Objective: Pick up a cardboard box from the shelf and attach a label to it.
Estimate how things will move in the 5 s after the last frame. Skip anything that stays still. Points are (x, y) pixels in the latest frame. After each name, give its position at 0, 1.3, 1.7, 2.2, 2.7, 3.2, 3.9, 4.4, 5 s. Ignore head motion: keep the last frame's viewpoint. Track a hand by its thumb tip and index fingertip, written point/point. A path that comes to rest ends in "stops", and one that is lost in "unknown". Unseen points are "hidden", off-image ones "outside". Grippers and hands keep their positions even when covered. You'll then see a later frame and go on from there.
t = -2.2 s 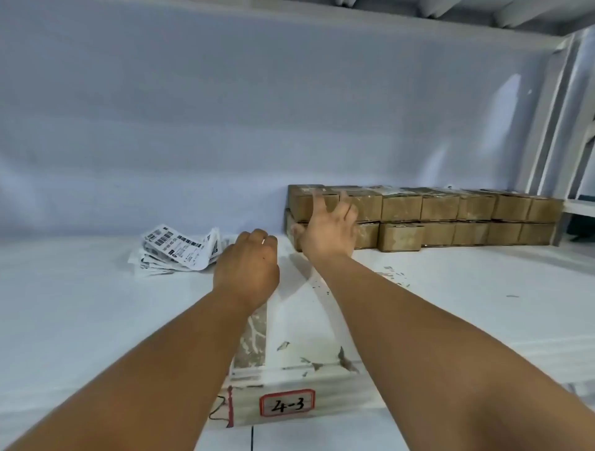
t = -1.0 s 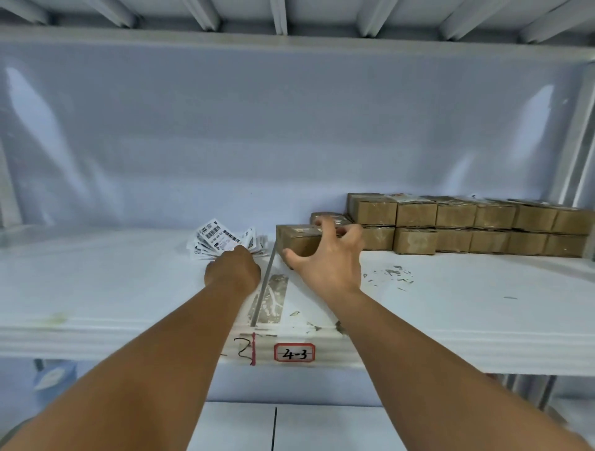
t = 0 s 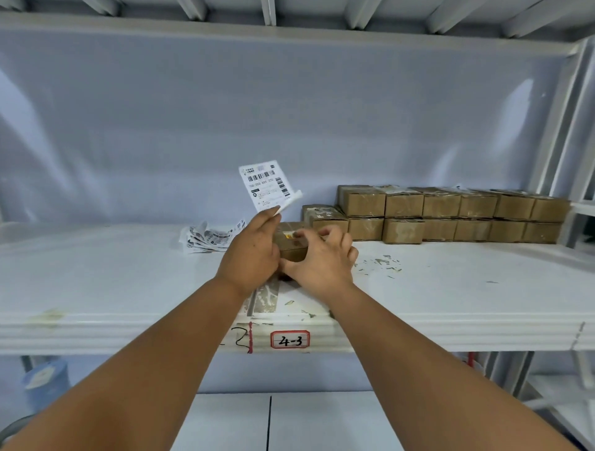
small brown cardboard box: (292, 245) (304, 253) stops
white barcode shipping label: (268, 187) (293, 190) (291, 195) (299, 202) (277, 200) (271, 175) (299, 198) (295, 208) (295, 210)
white label backing paper: hidden hidden hidden hidden (328, 220) (364, 224) (377, 244) stops
left hand: (270, 238)/(276, 209) (285, 223)/(286, 221) (286, 222)/(283, 225) (287, 222)/(284, 225) (242, 201)/(246, 205) (256, 201)/(257, 202) (291, 232)/(291, 228) (292, 232)/(295, 227) (291, 237)/(297, 231)
right hand: (275, 254)/(295, 230) (314, 214)/(317, 209) (312, 224)/(320, 209) (303, 229)/(322, 203) (351, 232)/(360, 220) (379, 252)/(383, 247) (320, 232)/(314, 202) (320, 223)/(315, 213) (321, 232)/(313, 232)

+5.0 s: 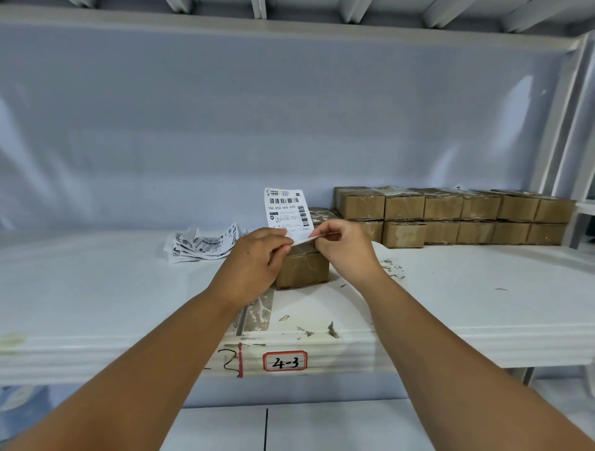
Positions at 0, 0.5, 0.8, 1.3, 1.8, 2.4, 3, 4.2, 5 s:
white barcode shipping label: (288, 215) (290, 215) (290, 218) (288, 221) (288, 224) (295, 219) (290, 222) (292, 244) (290, 238)
left hand: (285, 245)/(291, 237) (284, 245)/(292, 238) (283, 248)/(290, 242) (284, 250)/(291, 246) (286, 250)/(293, 245) (289, 258)/(302, 244) (288, 246)/(293, 251) (281, 239)/(284, 227) (300, 253)/(304, 237)
right hand: (317, 238)/(309, 238) (320, 239)/(308, 239) (310, 242)/(302, 241) (314, 243)/(304, 245) (314, 240)/(307, 247) (311, 236)/(307, 248) (309, 244)/(303, 241) (307, 242)/(292, 235) (299, 232)/(297, 226)

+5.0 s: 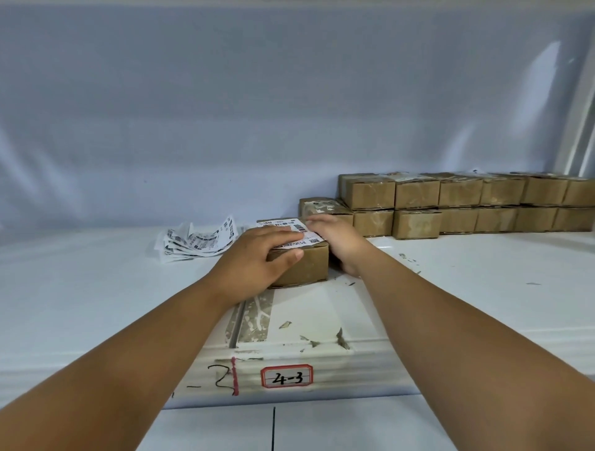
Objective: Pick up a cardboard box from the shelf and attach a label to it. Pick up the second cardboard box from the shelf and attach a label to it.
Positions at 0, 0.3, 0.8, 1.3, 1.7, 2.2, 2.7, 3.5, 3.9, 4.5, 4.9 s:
small brown cardboard box: (297, 255) (290, 250) (287, 244) (284, 244) (285, 240) (292, 242) stops
small brown cardboard box: (324, 211) (324, 211) (314, 213) (308, 216) (324, 233) (335, 237) (336, 237) (333, 240) (334, 239) (344, 244) (344, 244)
white barcode shipping label: (292, 232) (283, 227) (281, 223) (280, 224) (280, 222) (289, 223) stops
white barcode shipping label: hidden hidden hidden hidden hidden hidden hidden (190, 235) (221, 213) (187, 199) (207, 199)
white barcode shipping label: hidden hidden hidden hidden hidden hidden hidden (239, 235) (234, 238) (223, 217) (215, 202)
left hand: (303, 248)/(306, 230) (288, 241)/(295, 226) (282, 243)/(292, 223) (280, 234)/(283, 224) (277, 242)/(282, 222) (279, 248)/(291, 225) (228, 233)/(231, 225) (213, 246)/(215, 242) (202, 228)/(200, 230) (183, 212)/(184, 223) (194, 212)/(196, 235)
right hand: (301, 225)/(299, 218) (301, 237)/(291, 224) (318, 220)/(326, 200) (309, 222)/(324, 208) (316, 237)/(331, 213) (320, 243)/(333, 216) (339, 239)/(335, 209) (352, 231)/(345, 224) (357, 228)/(349, 223) (206, 217)/(189, 205) (211, 203)/(210, 195)

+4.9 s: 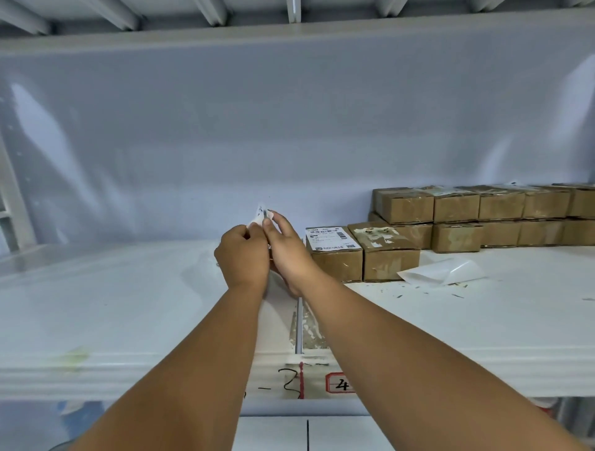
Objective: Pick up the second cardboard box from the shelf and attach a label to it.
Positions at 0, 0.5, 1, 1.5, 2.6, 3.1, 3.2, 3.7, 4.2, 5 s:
white barcode shipping label: (260, 216) (265, 219) (205, 221) (248, 198) (396, 221) (396, 235) (396, 243) (401, 222) (405, 235) (514, 230)
white label backing paper: (443, 272) (443, 272) (443, 272) (443, 272) (443, 272) (443, 272) (443, 272) (443, 272) (443, 272) (472, 267)
white label backing paper: hidden hidden hidden hidden hidden hidden hidden hidden (351, 231) (421, 232)
white barcode shipping label: (270, 219) (276, 226) (261, 245) hidden (265, 263) stops
left hand: (249, 228)/(253, 249) (250, 223)/(254, 245) (173, 238)/(183, 235) (231, 211)/(232, 198) (361, 227)/(354, 200) (364, 235)/(362, 225) (364, 235)/(366, 224) (389, 228)/(389, 218) (331, 244)/(354, 236) (467, 278)/(447, 236)
right hand: (263, 220)/(260, 212) (269, 236)/(269, 251) (271, 250)/(264, 258) (262, 238)/(271, 220) (434, 216)/(426, 217) (435, 244)/(429, 234) (426, 242)/(422, 235) (389, 208)/(387, 230) (425, 226)/(425, 233) (555, 224)/(530, 223)

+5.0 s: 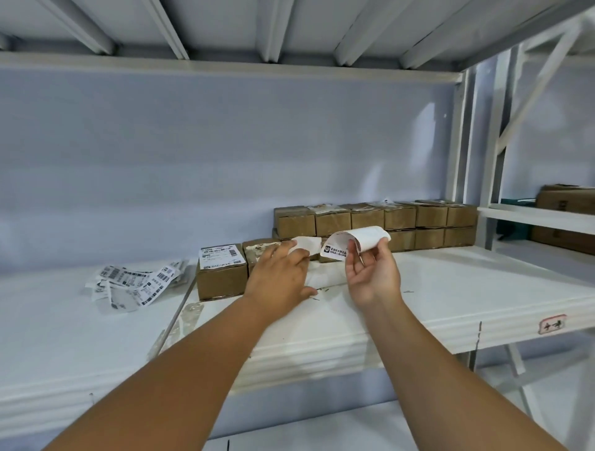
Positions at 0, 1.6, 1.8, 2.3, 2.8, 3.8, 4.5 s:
white barcode shipping label: (354, 242) (162, 275) (172, 265) (223, 243) (258, 227) (267, 230) (267, 237)
white label backing paper: (324, 274) hidden (50, 307) stops
white label backing paper: (306, 245) hidden (55, 300) stops
left hand: (319, 283)/(310, 249) (16, 292)/outside (147, 275)/(125, 243) (193, 234)/(188, 216) (244, 235)/(243, 231) (257, 247)/(252, 204) (254, 250)/(250, 210)
right hand: (379, 236)/(364, 236) (194, 245)/(188, 255) (185, 250)/(178, 257) (238, 204)/(219, 235) (278, 240)/(269, 234) (279, 242)/(274, 237) (282, 246)/(274, 241)

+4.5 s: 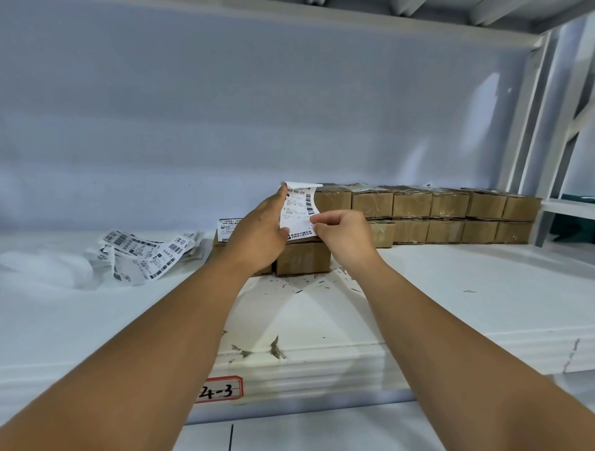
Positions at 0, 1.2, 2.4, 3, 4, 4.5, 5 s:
small brown cardboard box: (226, 244) (226, 244) (226, 244) (226, 244) (226, 244) (244, 265) (230, 268)
white barcode shipping label: (229, 229) (229, 229) (229, 229) (229, 229) hidden hidden (252, 242)
white barcode shipping label: (299, 212) (297, 215) (310, 226) (306, 228) (297, 237) (286, 230) (292, 238)
left hand: (284, 225)/(283, 178) (280, 226)/(293, 199) (306, 222)/(302, 232) (300, 228)/(301, 235) (310, 216)/(290, 209) (264, 225)/(258, 241) (259, 226)/(255, 233)
right hand: (317, 224)/(307, 218) (314, 226)/(308, 221) (317, 229)/(306, 230) (315, 236)/(302, 225) (313, 224)/(308, 214) (293, 220)/(298, 223) (298, 235)/(299, 226)

